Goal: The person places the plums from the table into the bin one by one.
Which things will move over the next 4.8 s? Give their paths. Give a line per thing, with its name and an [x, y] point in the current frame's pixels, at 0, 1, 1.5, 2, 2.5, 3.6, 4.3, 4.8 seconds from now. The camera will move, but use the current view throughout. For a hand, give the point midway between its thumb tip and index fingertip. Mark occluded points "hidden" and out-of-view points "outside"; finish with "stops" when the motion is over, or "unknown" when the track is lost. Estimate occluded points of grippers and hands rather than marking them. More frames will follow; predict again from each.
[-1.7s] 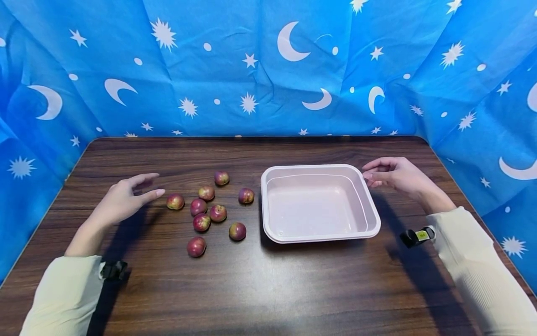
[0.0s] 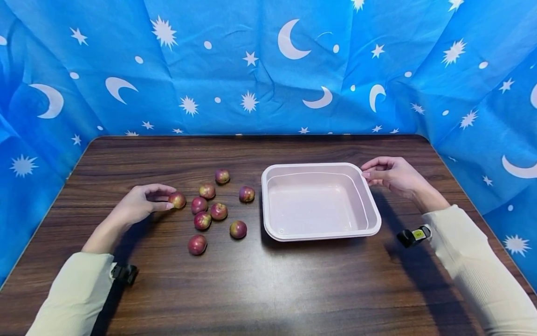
red and yellow plum: [177, 200] [180, 199] [181, 197] [180, 186] [186, 175] [198, 155] [211, 152] [233, 153]
left hand: [170, 197] [171, 196] [173, 195] [171, 184] [176, 173] [191, 153] [204, 150] [225, 151]

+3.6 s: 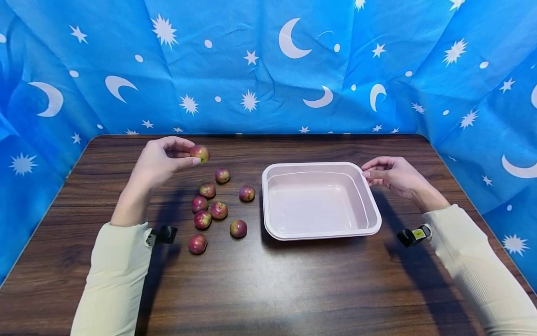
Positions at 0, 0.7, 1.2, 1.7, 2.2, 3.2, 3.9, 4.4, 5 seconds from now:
red and yellow plum: [199, 154] [213, 151] [235, 152] [262, 155] [288, 167] [349, 209] stops
left hand: [191, 152] [204, 149] [225, 150] [254, 154] [279, 165] [246, 156] [211, 161] [197, 170] [193, 186]

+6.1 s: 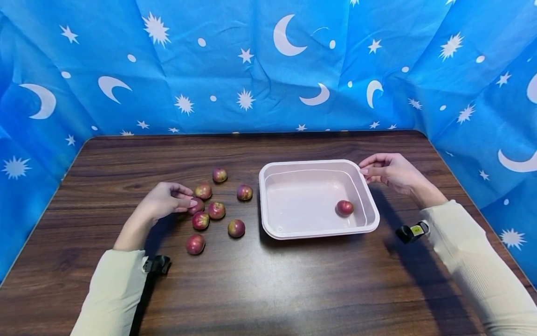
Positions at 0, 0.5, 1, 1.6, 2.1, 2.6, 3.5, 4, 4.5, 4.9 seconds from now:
dark red plum: [196, 205] [191, 204] [184, 202] [182, 190] [187, 181] [196, 168] [222, 158] [237, 153] [261, 157] [275, 164]
left hand: [190, 199] [185, 198] [178, 194] [175, 183] [180, 172] [190, 160] [217, 149] [232, 146] [257, 149] [271, 156]

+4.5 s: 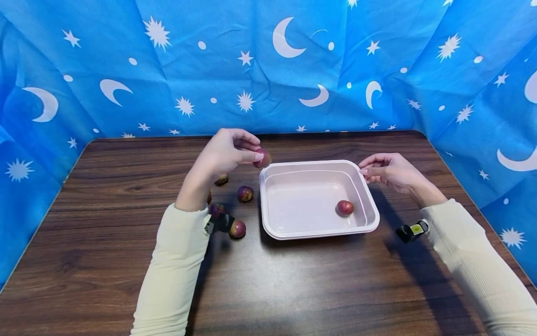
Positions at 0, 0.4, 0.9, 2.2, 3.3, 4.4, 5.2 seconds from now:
dark red plum: [261, 158] [275, 164] [287, 198] stops
left hand: [257, 150] [271, 157] [274, 162] [245, 157] [209, 165] [194, 181] [196, 187]

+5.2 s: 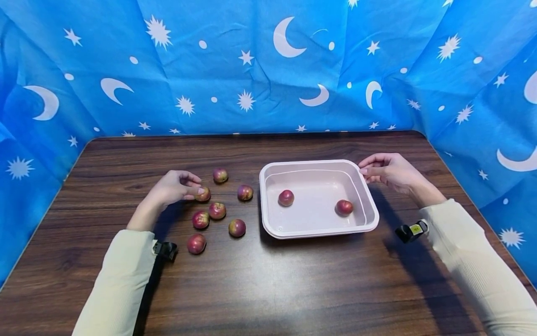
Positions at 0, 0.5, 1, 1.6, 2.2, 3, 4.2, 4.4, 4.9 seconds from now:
red and yellow plum: [202, 193] [199, 193] [196, 190] [196, 181] [199, 173] [212, 166] [238, 159] [245, 158] [266, 165]
left hand: [196, 186] [193, 185] [191, 183] [191, 175] [193, 166] [206, 158] [234, 150] [241, 151] [261, 157]

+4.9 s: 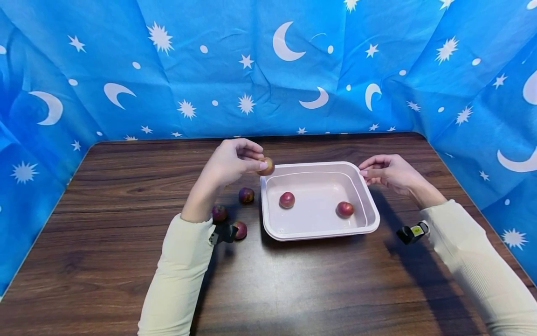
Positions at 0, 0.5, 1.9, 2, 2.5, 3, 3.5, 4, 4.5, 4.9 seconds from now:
red and yellow plum: [266, 166] [279, 175] [333, 218] stops
left hand: [261, 158] [276, 168] [260, 164] [259, 164] [253, 162] [240, 159] [224, 159] [214, 163] [204, 165] [199, 171]

